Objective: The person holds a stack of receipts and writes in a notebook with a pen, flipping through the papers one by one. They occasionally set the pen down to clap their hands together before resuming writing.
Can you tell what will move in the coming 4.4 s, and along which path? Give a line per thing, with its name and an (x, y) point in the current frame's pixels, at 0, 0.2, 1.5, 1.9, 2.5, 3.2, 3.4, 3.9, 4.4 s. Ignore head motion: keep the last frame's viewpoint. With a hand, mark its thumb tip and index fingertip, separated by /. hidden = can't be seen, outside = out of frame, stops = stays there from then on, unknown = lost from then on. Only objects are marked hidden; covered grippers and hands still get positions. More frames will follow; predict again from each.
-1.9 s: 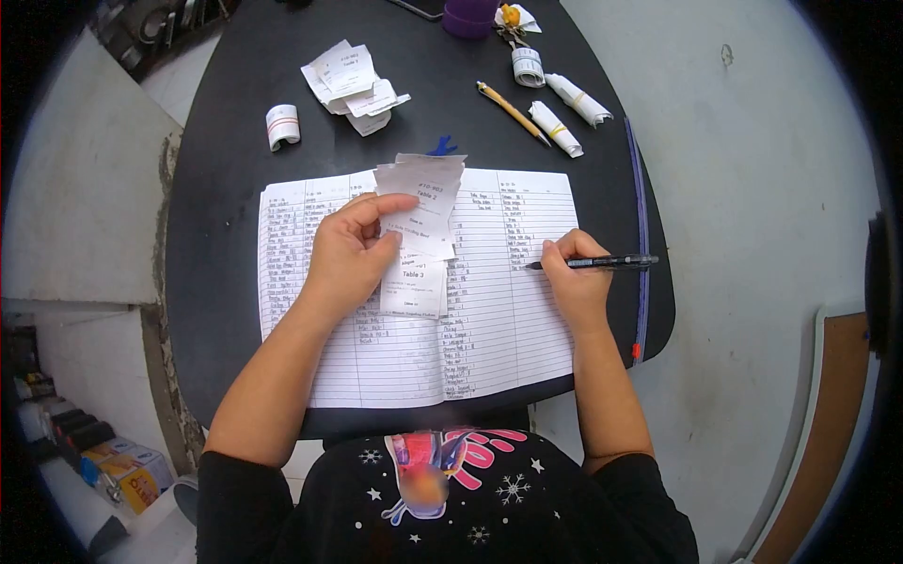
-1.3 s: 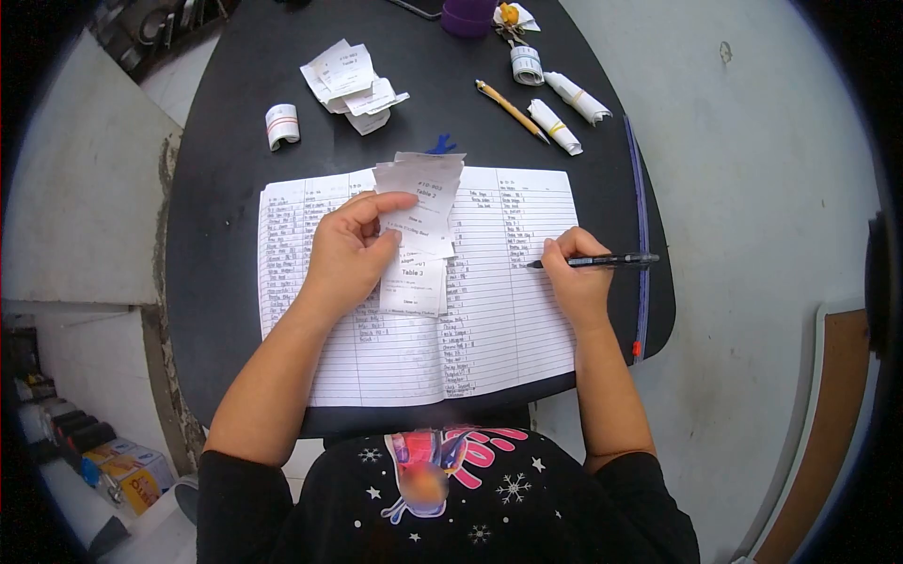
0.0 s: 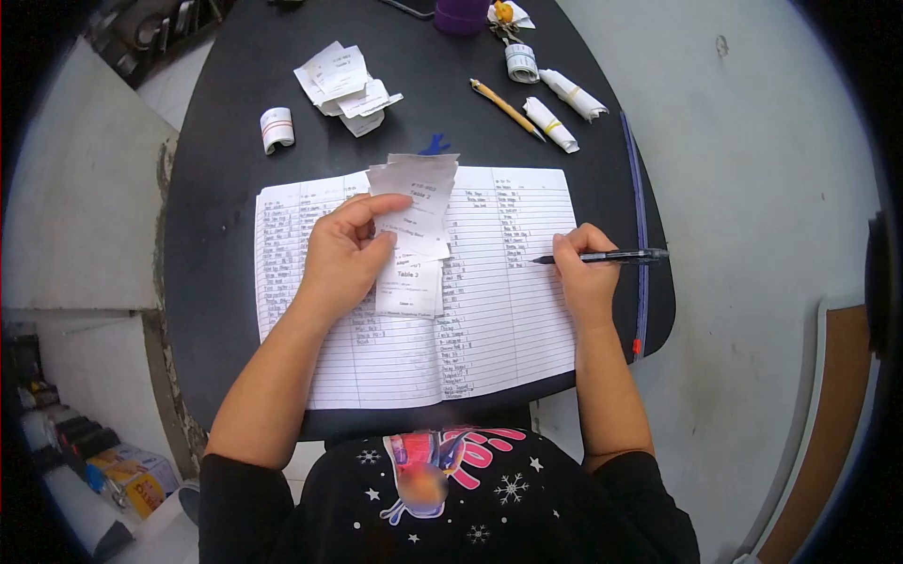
black pen: (601, 257) (591, 263) (585, 264) (586, 262) (593, 263) (591, 264) (592, 264) (584, 270) (583, 268)
right hand: (554, 240)/(565, 261) (542, 245)/(555, 267) (535, 248)/(551, 268) (537, 248)/(551, 268) (543, 246)/(557, 267) (543, 247)/(556, 269) (544, 248)/(556, 267) (533, 252)/(549, 274) (534, 253)/(551, 273)

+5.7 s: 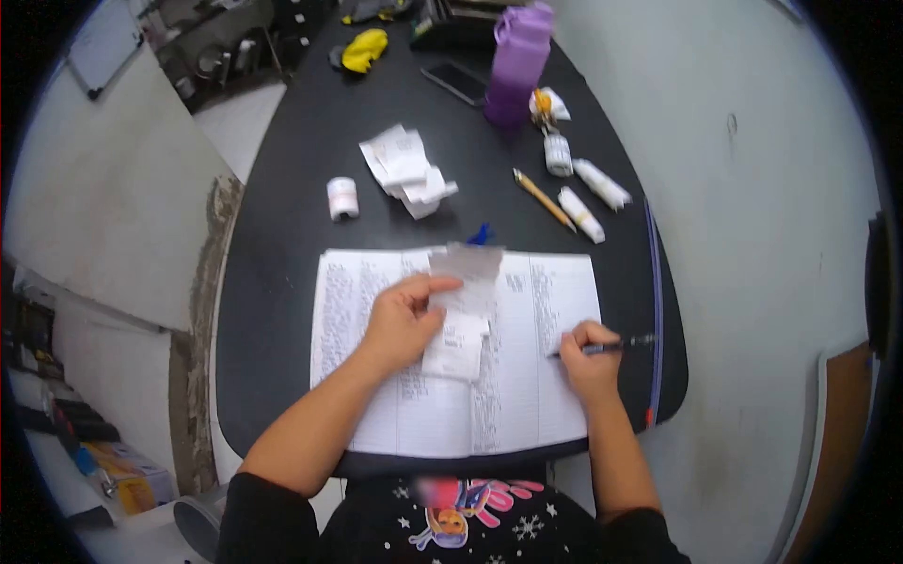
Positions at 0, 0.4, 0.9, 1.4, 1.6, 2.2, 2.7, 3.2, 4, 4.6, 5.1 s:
black pen: (604, 347) (608, 346) (607, 345) (610, 346) (609, 346) (612, 346) (613, 345) (616, 343) (634, 331) (633, 333) (622, 335)
right hand: (565, 334)/(577, 353) (569, 331)/(580, 350) (567, 332)/(578, 351) (570, 331)/(581, 350) (569, 331)/(581, 350) (572, 332)/(583, 351) (574, 330)/(583, 349) (578, 328)/(588, 346) (606, 313)/(616, 334) (606, 311)/(616, 333) (587, 319)/(599, 330)

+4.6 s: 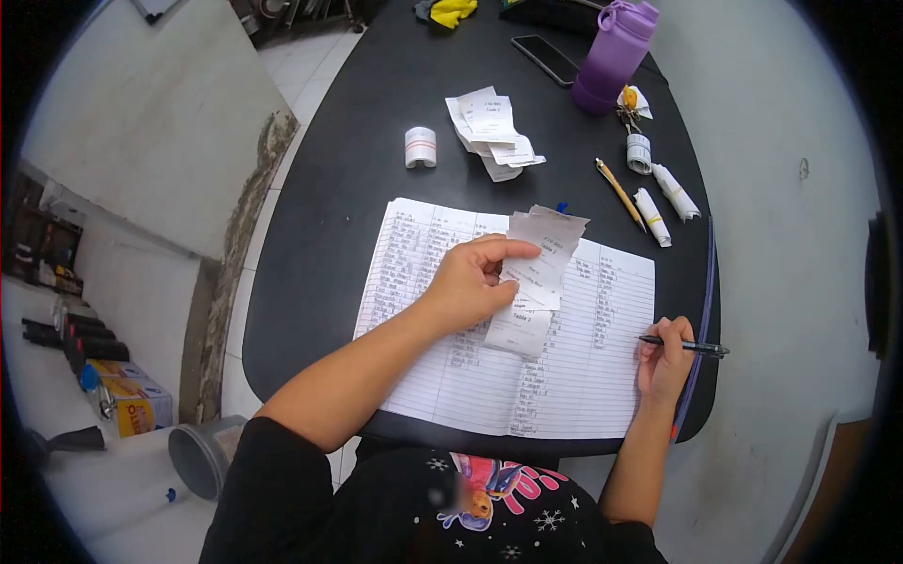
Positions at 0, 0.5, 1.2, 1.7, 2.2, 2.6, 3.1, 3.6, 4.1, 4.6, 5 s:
black pen: (684, 345) (675, 345) (668, 351) (668, 350) (691, 349) (582, 318) (605, 306) (626, 319) (686, 271) (561, 149) (616, 342)
stack of white receipts: (533, 285) (536, 285) (539, 289) (539, 290) (540, 287) (536, 282) (539, 288) (539, 287) (533, 301) (527, 319) (559, 334)
single white receipt: (543, 254) (542, 253) (534, 257) (535, 257) (538, 250) (540, 247) (550, 254) (561, 254) (619, 178) (487, 117) (487, 117)
left hand: (515, 290)/(535, 257) (514, 296)/(540, 255) (515, 295)/(538, 257) (517, 297)/(539, 258) (517, 294)/(541, 256) (516, 296)/(536, 248) (524, 298)/(526, 211) (515, 293)/(534, 252) (508, 308)/(532, 269) (506, 314)/(534, 277) (533, 338)/(557, 302)
right hand: (664, 318)/(669, 342) (646, 321)/(655, 335) (634, 329)/(640, 349) (634, 330)/(642, 351) (661, 306)/(649, 298) (543, 313)/(553, 273) (571, 273)/(572, 265) (585, 269)/(595, 274) (640, 193)/(645, 194) (529, 138)/(533, 116) (627, 324)/(610, 301)

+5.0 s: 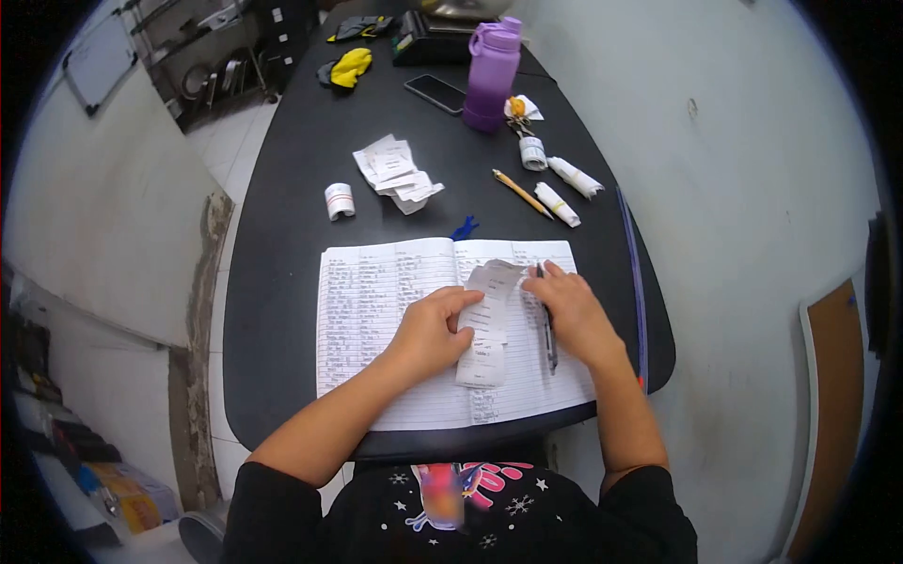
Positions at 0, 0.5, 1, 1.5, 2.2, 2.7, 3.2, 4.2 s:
left hand: (466, 334)/(478, 297) (469, 392)/(488, 286) (528, 518)/(593, 489) (493, 489)/(552, 448) (467, 427)/(523, 383) (501, 541)/(532, 518) (509, 543)/(552, 501) (570, 394)/(573, 283)
right hand: (550, 300)/(527, 284) (564, 360)/(543, 330) (522, 512)/(518, 498) (509, 511)/(492, 483) (546, 486)/(508, 459) outside/(426, 543) outside (464, 532)/(407, 469)

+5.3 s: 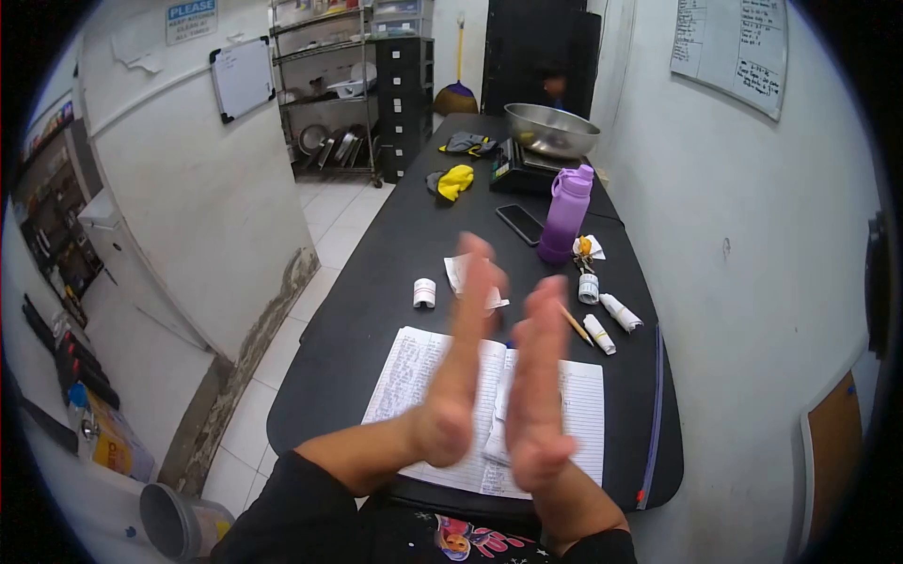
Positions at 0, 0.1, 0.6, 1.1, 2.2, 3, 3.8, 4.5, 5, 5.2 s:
black pen: (557, 430) (557, 430) (557, 430) (557, 430) (557, 430) (557, 430) (594, 456) (598, 467) (614, 457) (614, 456)
stack of white receipts: (498, 413) (498, 413) (498, 413) (498, 413) (498, 413) (498, 413) (516, 425) (458, 399) stops
left hand: (442, 430)/(472, 262) (364, 397)/(403, 228) (432, 417)/(448, 237) (560, 472)/(605, 373) (546, 477)/(555, 418) (475, 387)/(492, 373) (511, 411)/(510, 390) (448, 380)/(457, 342) (521, 490)/(542, 458) (524, 498)/(544, 461)
right hand: (657, 429)/(635, 281) (698, 434)/(686, 284) (659, 404)/(623, 258) (551, 420)/(504, 361) (527, 475)/(490, 418) (592, 408)/(578, 391) (590, 449)/(596, 443) (597, 450)/(600, 443) (609, 446)/(614, 438) (604, 444)/(608, 439)

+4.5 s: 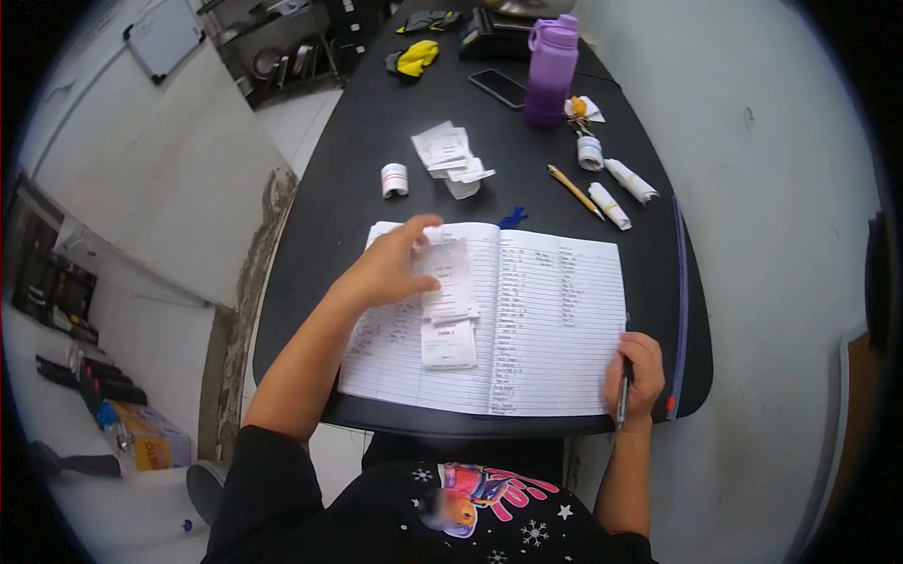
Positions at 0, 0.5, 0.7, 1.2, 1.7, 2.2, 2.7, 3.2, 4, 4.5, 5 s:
black pen: (624, 378) (641, 364) (640, 362) (622, 318) (619, 322) (617, 328) (570, 353) (568, 346) (636, 309) (623, 313) (617, 315)
stack of white receipts: (447, 300) (448, 304) (448, 304) (448, 304) (448, 304) (452, 320) (507, 324) (510, 316) (496, 304) stops
left hand: (431, 279)/(434, 231) (535, 409)/(557, 369) (540, 417)/(560, 370) (548, 438)/(572, 382) (417, 284)/(422, 263) (448, 308)/(437, 258) (505, 312)/(478, 224) (490, 321)/(511, 277) (476, 322)/(500, 270) stops
right hand: (621, 354)/(625, 346) (635, 349)/(641, 339) (630, 347)/(634, 339) (593, 310)/(604, 319) (594, 309)/(599, 317) (599, 308)/(595, 309) (517, 334)/(543, 315) (520, 324)/(548, 309) (603, 298)/(611, 314) (584, 306)/(595, 323) (581, 308)/(591, 326)

